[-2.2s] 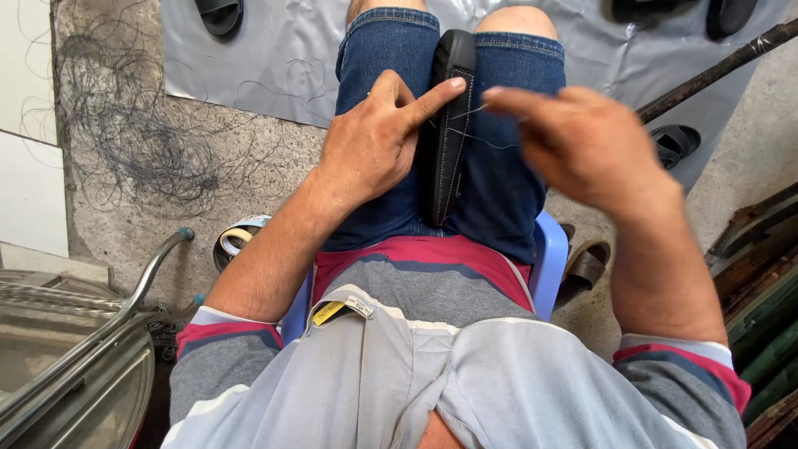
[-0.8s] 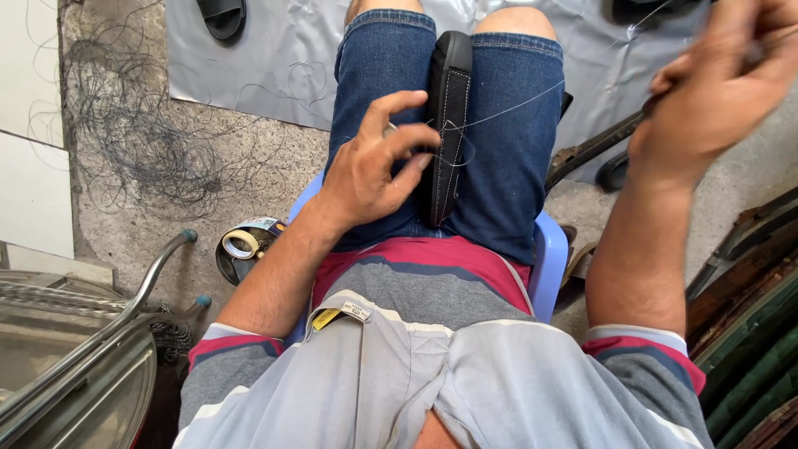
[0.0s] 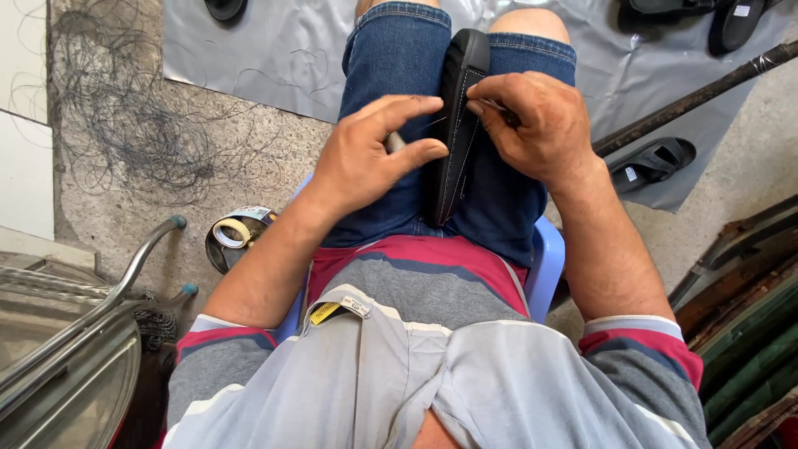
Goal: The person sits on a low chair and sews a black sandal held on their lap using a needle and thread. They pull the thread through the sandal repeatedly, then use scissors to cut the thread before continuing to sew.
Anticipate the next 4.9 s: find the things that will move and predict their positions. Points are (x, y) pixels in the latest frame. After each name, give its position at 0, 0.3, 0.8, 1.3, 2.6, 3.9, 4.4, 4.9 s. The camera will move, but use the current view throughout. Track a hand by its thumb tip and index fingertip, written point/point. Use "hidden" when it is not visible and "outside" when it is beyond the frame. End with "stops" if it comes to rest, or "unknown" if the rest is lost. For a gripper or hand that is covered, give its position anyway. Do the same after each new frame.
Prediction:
sewing awl with hooked needle: (496, 107) (493, 109) (521, 129) (479, 113) (470, 111) (462, 107) (465, 109) (541, 101)
thin pale sewing thread: (449, 115) (463, 107) (446, 120) (467, 120) (353, 138) (437, 117) (464, 118) (493, 119)
left hand: (441, 149)/(440, 104) (436, 143)/(446, 102) (327, 89)/(352, 89) (452, 148)/(451, 105) (449, 144)/(445, 119) (418, 112)/(411, 88) (420, 124)/(471, 60) (466, 133)/(467, 74)
right hand: (473, 100)/(475, 92) (471, 99)/(472, 94) (502, 160)/(503, 114) (513, 119)/(476, 104) (492, 112)/(465, 101) (476, 115)/(458, 93) (500, 135)/(465, 95) (565, 115)/(534, 79)

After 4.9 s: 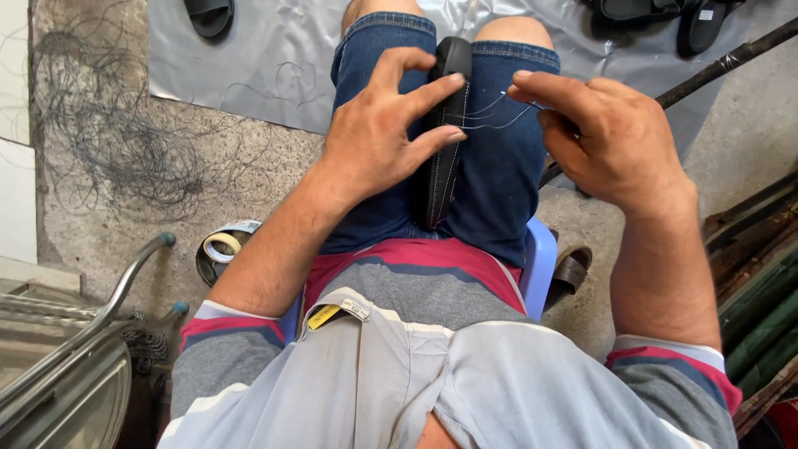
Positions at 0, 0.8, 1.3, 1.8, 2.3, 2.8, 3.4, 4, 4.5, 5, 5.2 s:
sewing awl with hooked needle: (529, 101) (473, 115) (476, 131) (683, 83) (494, 112) (491, 113) (535, 95) (469, 109) (470, 109) (462, 110) (459, 109)
thin pale sewing thread: (484, 120) (452, 112) (458, 136) (480, 121) (461, 120) (461, 110) (452, 117) (457, 117) (457, 119) (359, 144) (357, 144)
left hand: (458, 134)/(457, 77) (443, 115)/(445, 107) (448, 147)/(449, 141) (433, 152)/(447, 134) (416, 151)/(422, 152) (440, 156)/(434, 98) (273, 70)/(280, 86) (443, 138)/(432, 113) stops
right hand: (552, 113)/(521, 80) (463, 116)/(451, 103) (475, 138)/(478, 127) (775, 5)/(741, 15) (471, 101)/(474, 96) (483, 106)/(470, 95) (532, 125)/(522, 86) (501, 113)/(464, 99) (498, 113)/(463, 99) (480, 115)/(460, 101) (484, 112)/(455, 102)

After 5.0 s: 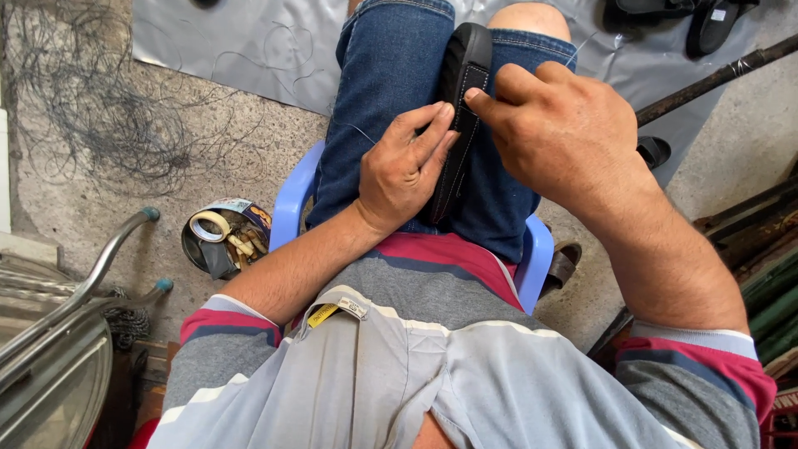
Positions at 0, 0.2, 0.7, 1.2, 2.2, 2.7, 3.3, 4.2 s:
black sandal with white stitching: (458, 125) (456, 122) (461, 118) (461, 120) (462, 125) (464, 134) (468, 139) (468, 140)
sewing awl with hooked needle: (475, 104) (472, 102) (477, 105) (497, 102) (489, 105) (493, 107) (552, 121) (501, 113)
thin pale sewing thread: (363, 133) (361, 133) (355, 131) (351, 132) (453, 100) (482, 112) (519, 127) (483, 123)
left hand: (450, 134)/(451, 110) (448, 136)/(446, 110) (462, 140)/(457, 109) (465, 144)/(464, 118) (445, 109)/(435, 77) (442, 112)/(499, 72) (491, 115)/(498, 110) (469, 146)/(474, 142)
right hand: (493, 110)/(474, 95) (497, 107)/(468, 95) (493, 97)/(476, 95) (497, 100)/(494, 95) (501, 112)/(487, 94) (519, 134)/(490, 94) (569, 136)/(544, 106) (502, 119)/(507, 120)

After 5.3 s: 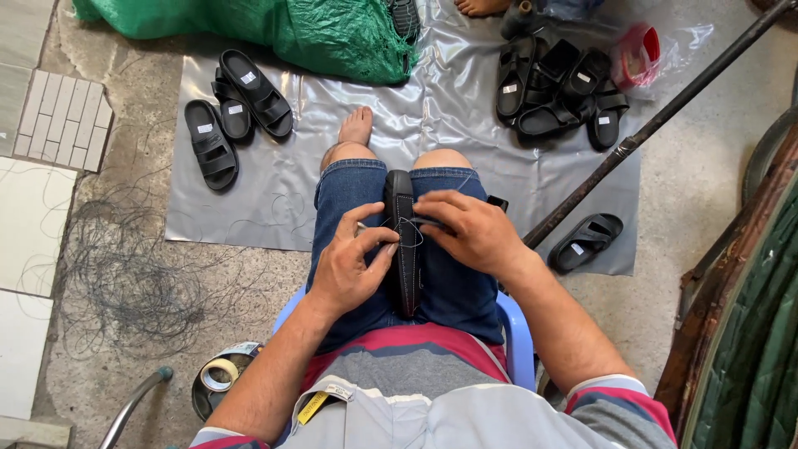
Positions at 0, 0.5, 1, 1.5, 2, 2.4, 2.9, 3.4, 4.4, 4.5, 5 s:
sewing awl with hooked needle: (434, 223) (431, 215) (433, 202) (443, 205) (410, 208) stops
thin pale sewing thread: (411, 232) (412, 233) (400, 204) (408, 203) (394, 215) (399, 216) (402, 217) (404, 216) (376, 221) (388, 216) (410, 212)
left hand: (391, 244)/(396, 237) (370, 241)/(374, 221) (389, 252)/(385, 205) (370, 237)/(382, 205) (381, 223)/(373, 181) (393, 227)/(387, 186) (395, 226)/(392, 188) (399, 226)/(394, 190) (356, 243)/(360, 239) (380, 228)/(383, 222) (378, 223)/(400, 177)
right hand: (425, 227)/(415, 208) (418, 221)/(414, 213) (412, 203)/(412, 197) (425, 207)/(425, 202) (438, 210)/(404, 203) (438, 209)/(406, 203) (432, 213)/(409, 205) (422, 207)/(400, 204) (417, 212)/(397, 198) (420, 212)/(398, 193) (433, 219)/(403, 197)

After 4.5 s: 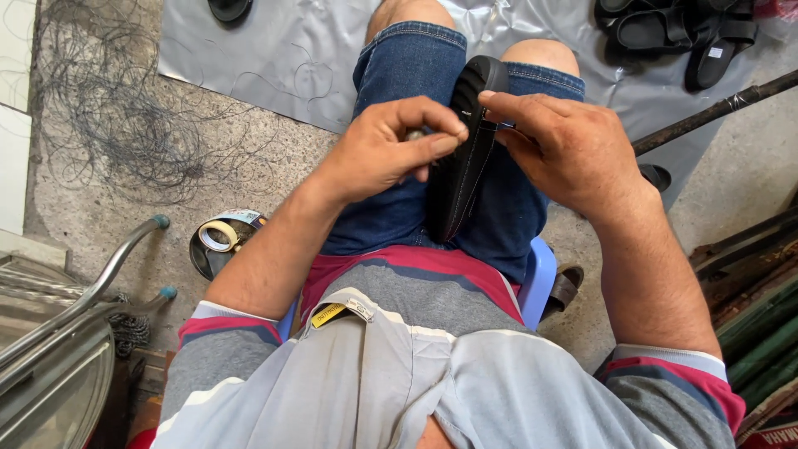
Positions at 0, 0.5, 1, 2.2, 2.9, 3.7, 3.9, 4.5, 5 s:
sewing awl with hooked needle: (494, 122) (490, 118) (572, 118) (707, 73) (523, 113) (571, 108) (501, 119) (493, 115) (488, 115)
thin pale sewing thread: (471, 128) (500, 130) (527, 132) (501, 135) (462, 122) (484, 123) stops
left hand: (455, 142)/(461, 135) (446, 131)/(499, 75) (507, 146)/(518, 93) (445, 152)/(461, 126) (457, 165)/(468, 105) (322, 68)/(312, 74) (436, 122)/(446, 72) (463, 135)/(473, 79) (472, 135)/(480, 83)
right hand: (505, 130)/(487, 97) (517, 143)/(490, 104) (593, 134)/(565, 92) (672, 48)/(691, 47) (505, 101)/(508, 96) (579, 126)/(566, 93) (531, 132)/(500, 111) (531, 120)/(491, 104) (511, 127)/(489, 107)

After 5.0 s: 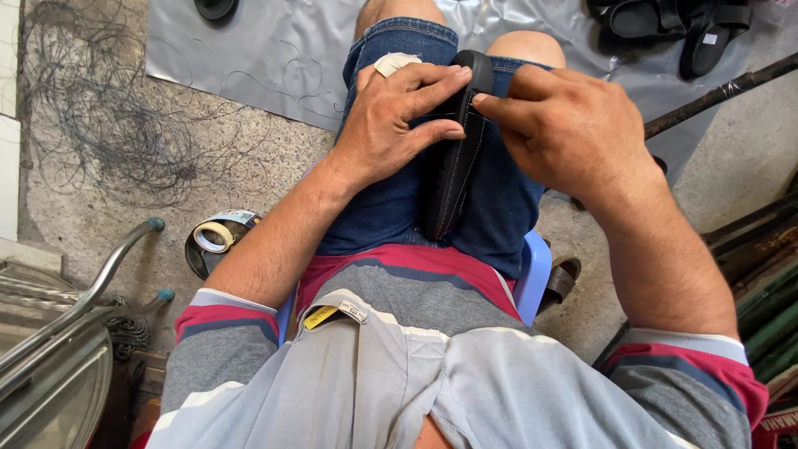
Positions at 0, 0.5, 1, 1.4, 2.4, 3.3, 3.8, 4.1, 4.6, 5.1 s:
sewing awl with hooked needle: (478, 109) (486, 112) (494, 109) (484, 108) (565, 107) (524, 134) (518, 119) (515, 96) (513, 105) (547, 115)
thin pale sewing thread: (475, 117) (455, 124) (434, 131) (445, 104) (531, 131) (480, 130) (487, 129) (462, 115) (475, 99) (479, 117)
left hand: (462, 130)/(469, 75) (475, 131)/(476, 75) (398, 154)/(402, 154) (434, 113)/(430, 84) (500, 145)/(514, 75) (465, 147)/(465, 143) (422, 130)/(429, 111) (387, 152)/(412, 170) (432, 135)/(462, 87) (313, 59)/(303, 28)
right hand: (502, 120)/(479, 100) (497, 103)/(488, 100) (497, 110)/(480, 95) (495, 113)/(478, 89) (589, 125)/(560, 82) (497, 145)/(496, 137) (502, 114)/(506, 108) (498, 91)/(500, 83) (490, 87)/(494, 84) (564, 126)/(541, 99)

